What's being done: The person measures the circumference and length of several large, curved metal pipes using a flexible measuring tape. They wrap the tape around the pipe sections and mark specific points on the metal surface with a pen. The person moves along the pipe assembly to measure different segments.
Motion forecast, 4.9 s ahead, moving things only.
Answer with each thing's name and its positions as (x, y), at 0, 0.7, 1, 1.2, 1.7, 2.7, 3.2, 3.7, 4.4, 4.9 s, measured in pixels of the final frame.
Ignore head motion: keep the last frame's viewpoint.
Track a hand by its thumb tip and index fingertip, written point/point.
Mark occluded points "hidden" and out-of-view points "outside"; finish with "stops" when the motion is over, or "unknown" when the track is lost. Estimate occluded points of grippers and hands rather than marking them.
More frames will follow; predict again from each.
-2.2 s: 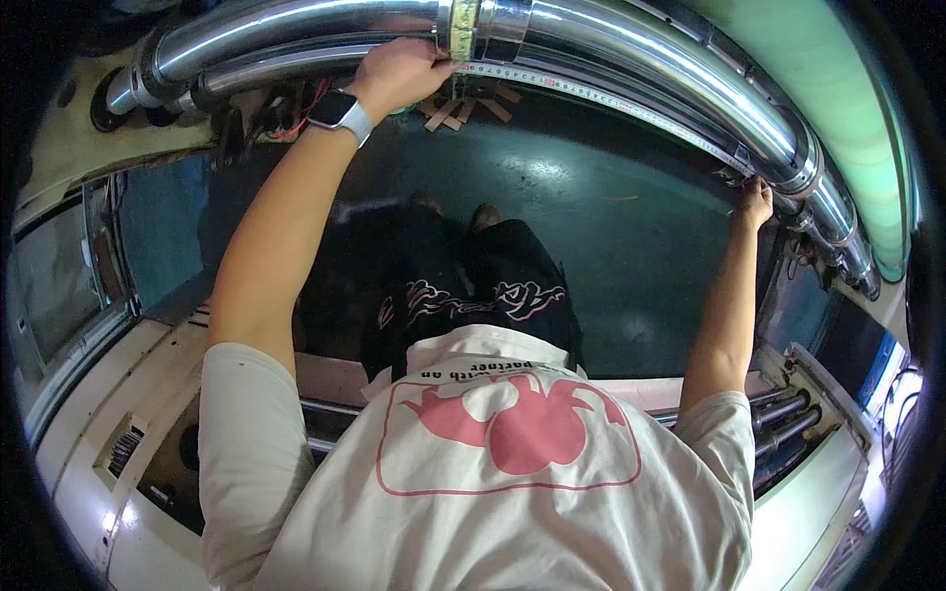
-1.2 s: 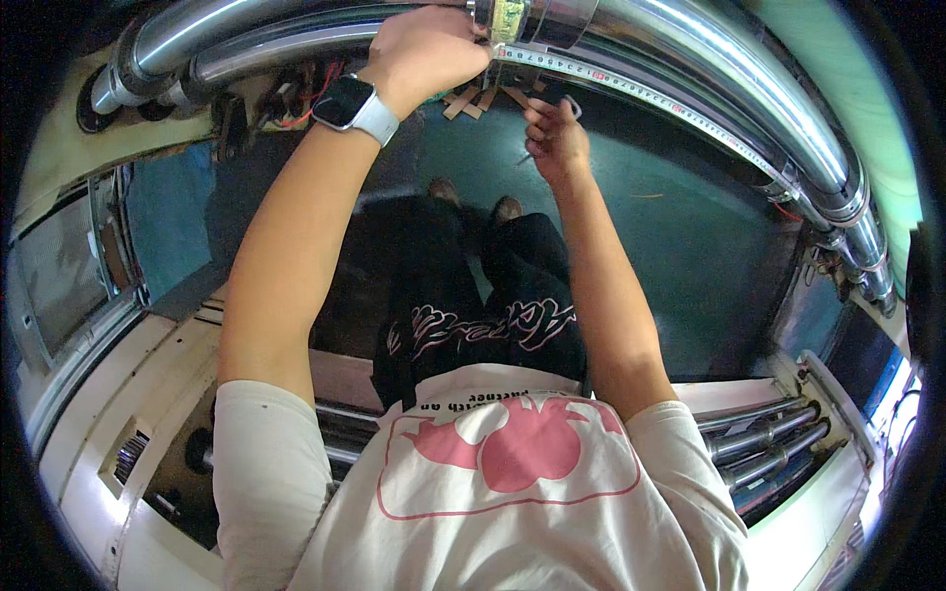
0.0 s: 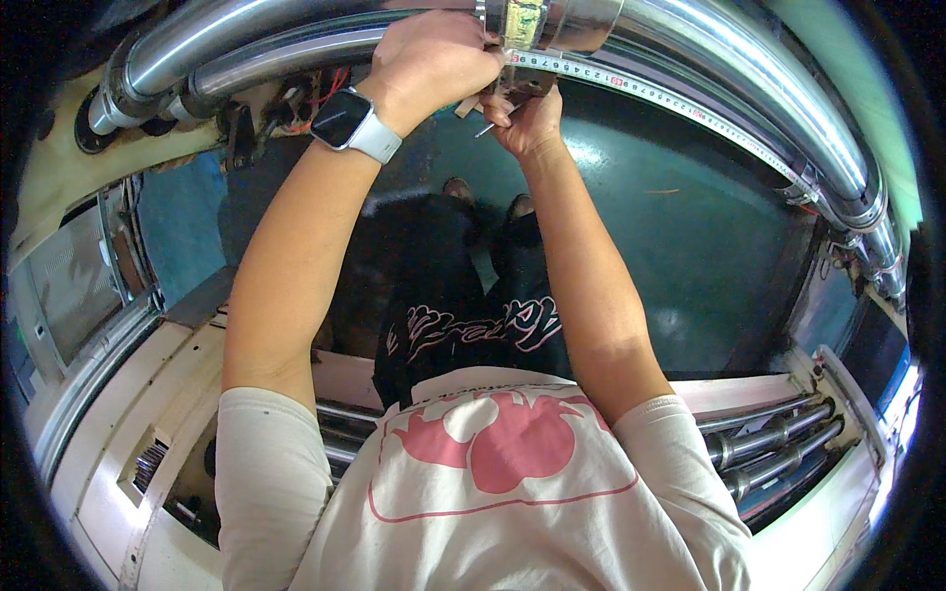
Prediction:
green tape measure: hidden (446, 234) (353, 297) (337, 309) (357, 301) hidden hidden hidden hidden (398, 289)
metal hex key: (495, 124) (559, 105) (551, 101) (560, 97) (546, 97) hidden hidden hidden hidden hidden
left hand: (517, 53)/(497, 38) (507, 217)/(468, 218) (374, 240)/(353, 250) (346, 269)/(328, 278) (375, 251)/(358, 260) (374, 223)/(357, 225) (373, 252)/(364, 257) (379, 214)/(371, 223) (391, 210)/(381, 216) (383, 255)/(386, 261)
right hand: (538, 65)/(505, 66) (566, 123)/(569, 115) (565, 120)/(567, 113) (569, 103)/(578, 100) (544, 98)/(555, 110) outside outside outside outside outside

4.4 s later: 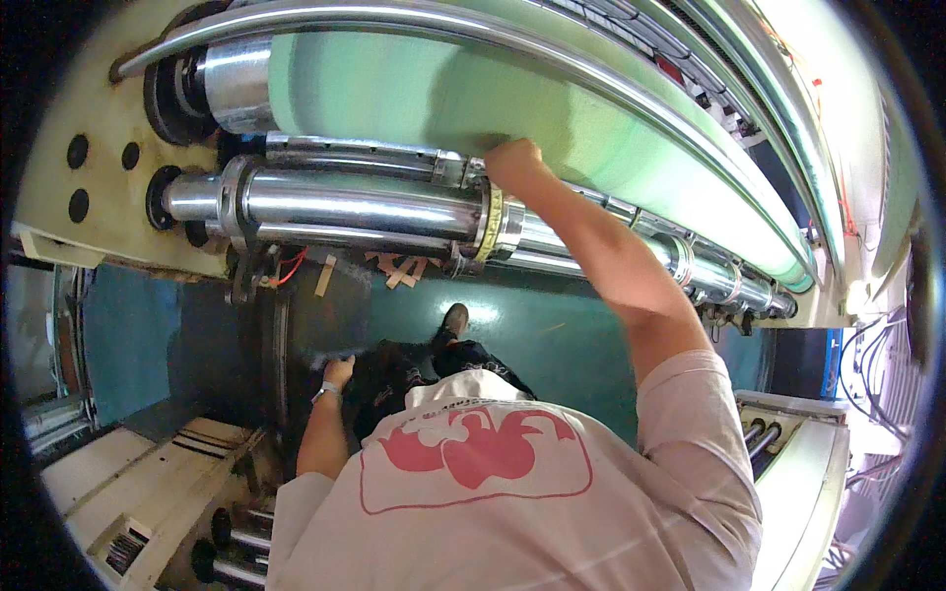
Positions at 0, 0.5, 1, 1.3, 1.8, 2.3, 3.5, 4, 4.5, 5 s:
green tape measure: hidden (353, 423) (354, 420) (348, 307) (393, 269) (443, 230) (441, 236) (395, 290) (358, 337) (490, 377)
metal hex key: hidden hidden (536, 171) (515, 241) (502, 255) (508, 244) (500, 249) (534, 286) (560, 316) (580, 340)
left hand: (353, 357)/(342, 363) (342, 395)/(340, 401) (345, 394)/(342, 396) (358, 286)/(352, 297) (475, 249)/(488, 176) (478, 246)/(485, 172) (479, 246)/(485, 174) (381, 274)/(364, 241) (395, 313)/(387, 301) (517, 345)/(510, 330)
right hand: (502, 176)/(504, 171) (524, 166)/(525, 165) (538, 176)/(549, 179) (525, 249)/(530, 251) (511, 261)/(515, 257) (518, 252)/(524, 249) (505, 263)/(510, 262) (473, 269)/(470, 277) (438, 260)/(429, 269) (578, 343)/(569, 344)

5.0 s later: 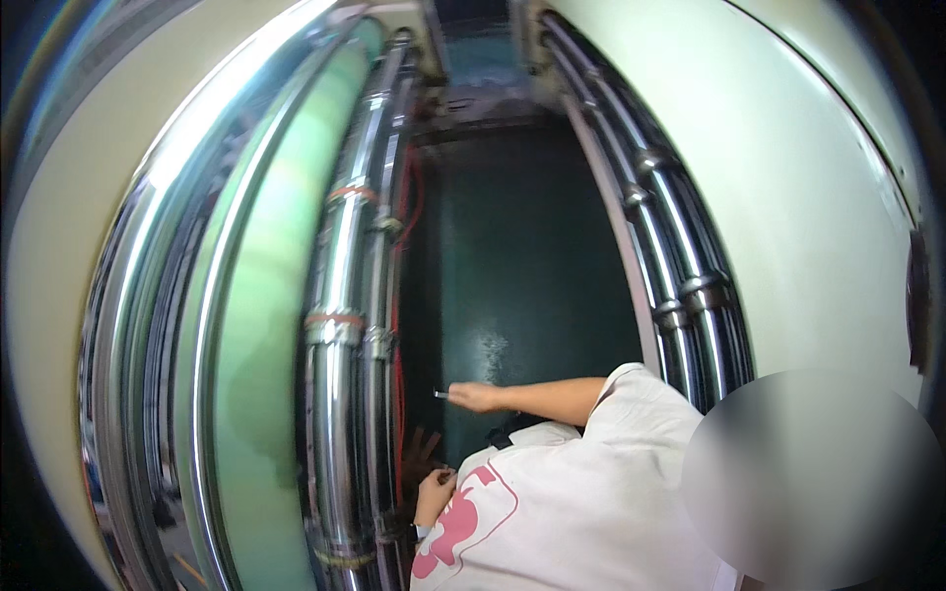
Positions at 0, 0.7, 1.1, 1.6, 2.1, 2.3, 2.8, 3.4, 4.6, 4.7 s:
green tape measure: (490, 495) (515, 332) (526, 347) (527, 343) (538, 269) (535, 252) (544, 285) (566, 333) stops
metal hex key: (445, 394) (683, 488) (645, 501) (661, 470) (663, 484) (665, 487) (662, 483) (670, 523) (656, 513) (656, 515)
left hand: (457, 474)/(448, 472) (548, 348)/(542, 337) (551, 369)/(546, 356) (554, 365)/(548, 350) (563, 297)/(561, 283) (547, 279)/(552, 271) (566, 313)/(563, 303) (586, 365)/(582, 352) (603, 353)/(591, 350) (601, 354)/(589, 351)
right hand: (448, 401)/(453, 401) (692, 486)/(687, 482) (653, 503)/(651, 499) (668, 476)/(666, 475) (667, 488)/(663, 476) (663, 490)/(657, 474) (663, 487)/(649, 478) (670, 519)/(664, 517) (662, 515)/(664, 500) (661, 513)/(663, 499)

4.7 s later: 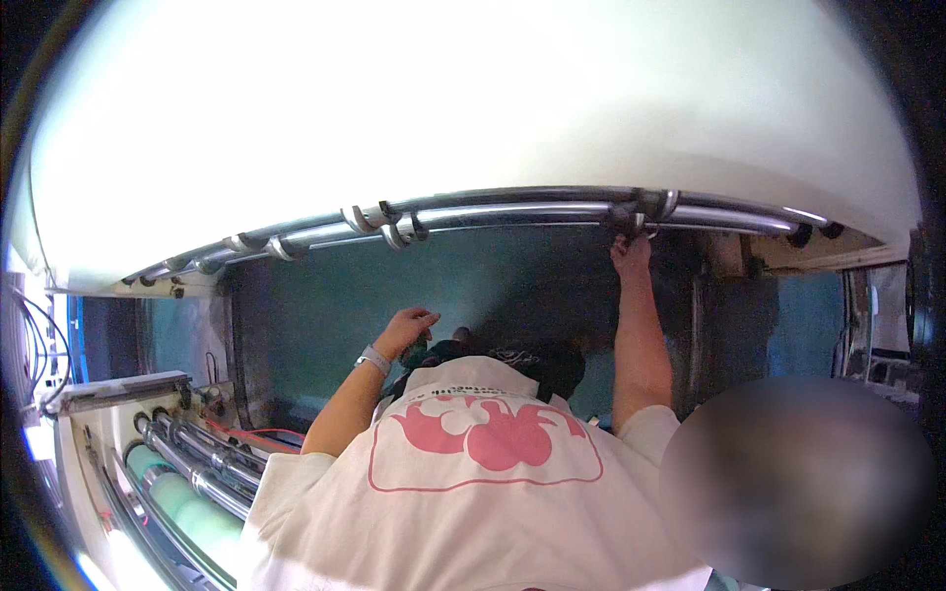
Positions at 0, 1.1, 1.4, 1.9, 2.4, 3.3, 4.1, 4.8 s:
green tape measure: (414, 352) (416, 349) (363, 362) (222, 306) (233, 261) (239, 259) (349, 295) (381, 311)
metal hex key: (643, 236) (449, 290) (386, 311) (388, 194) (401, 196) (396, 196) (602, 251) (607, 226)
small steel shaft collar: (628, 222) (601, 218) (601, 218) (601, 218) (601, 218) (601, 218) (601, 218) (601, 210)
left hand: (437, 314)/(434, 323) (446, 315)/(437, 291) (397, 333)/(399, 295) (241, 283)/(243, 285) (241, 233)/(245, 235) (240, 236)/(247, 230) (366, 276)/(365, 275) (399, 284)/(398, 284)
right hand: (643, 230)/(626, 227) (448, 299)/(442, 304) (383, 338)/(384, 332) (379, 210)/(390, 215) (395, 211)/(403, 208) (391, 208)/(395, 212) (592, 257)/(595, 259) (620, 218)/(604, 219)

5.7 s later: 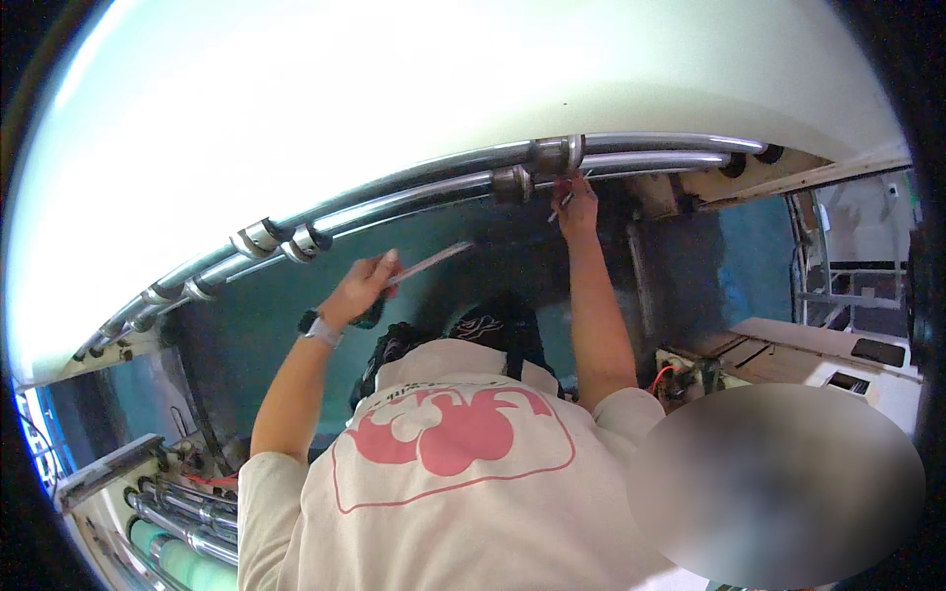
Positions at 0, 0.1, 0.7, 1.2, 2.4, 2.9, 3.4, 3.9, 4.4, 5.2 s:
green tape measure: (368, 310) (398, 308) (490, 315) (567, 210) (556, 218) stops
metal hex key: (563, 202) (569, 190) (563, 197) (620, 121) (549, 167) (549, 169) (551, 169) hidden hidden (550, 159)
left hand: (394, 254)/(396, 281) (417, 249)/(423, 277) (490, 256)/(504, 265) (508, 175)/(542, 168) (506, 174)/(543, 185) (509, 172)/(545, 184) (511, 171)/(546, 185) (512, 171)/(549, 181) (511, 172)/(549, 182) (508, 174)/(545, 172)
right hand: (578, 175)/(567, 173) (579, 169)/(568, 165) (575, 164)/(562, 170) (632, 134)/(631, 136) (545, 160)/(546, 171) (540, 163)/(548, 175) (538, 162)/(549, 173) (532, 160)/(543, 174) (542, 161)/(543, 167) (550, 166)/(548, 167)

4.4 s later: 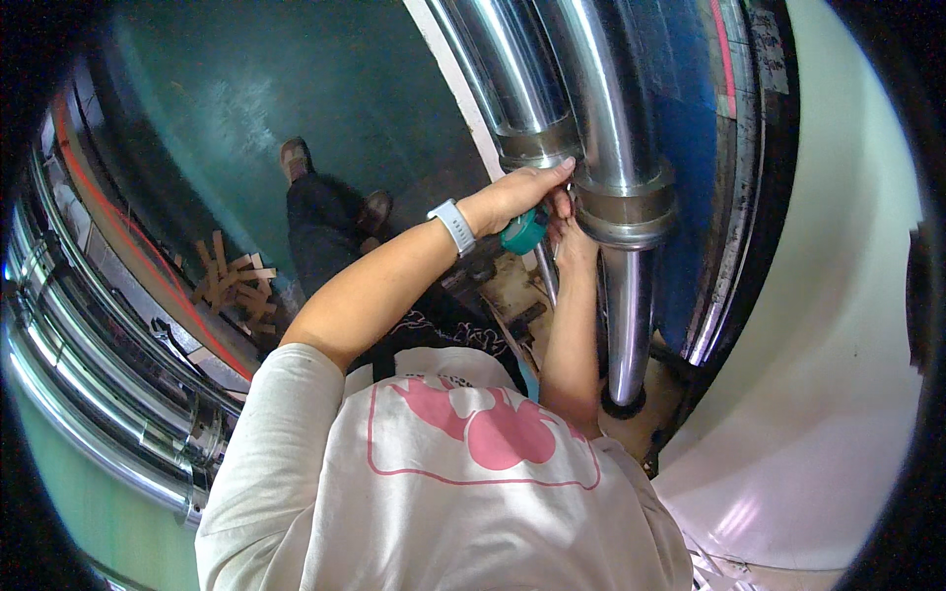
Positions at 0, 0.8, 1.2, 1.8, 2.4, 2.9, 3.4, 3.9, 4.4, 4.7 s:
green tape measure: (525, 230) (523, 229) (525, 232) (510, 220) (535, 222) (535, 224) (539, 242) (543, 242) (489, 252) (383, 241)
metal hex key: hidden (573, 200) hidden hidden hidden hidden (579, 182) (588, 193) (563, 202) (541, 213)
left hand: (568, 164)/(565, 212) (566, 161)/(573, 204) (567, 164)/(573, 203) (565, 161)/(568, 190) (566, 151)/(577, 186) (564, 152)/(579, 183) (564, 186)/(575, 192) (567, 204)/(577, 178) (519, 195)/(534, 200) (409, 182)/(427, 194)
right hand: (572, 192)/(564, 195) (565, 201)/(561, 199) (563, 191)/(557, 194) (559, 189)/(554, 192) (571, 194)/(567, 191) (573, 199)/(571, 188) (577, 194)/(572, 193) (581, 210)/(580, 207) (557, 220)/(544, 229) (554, 208)/(552, 220)

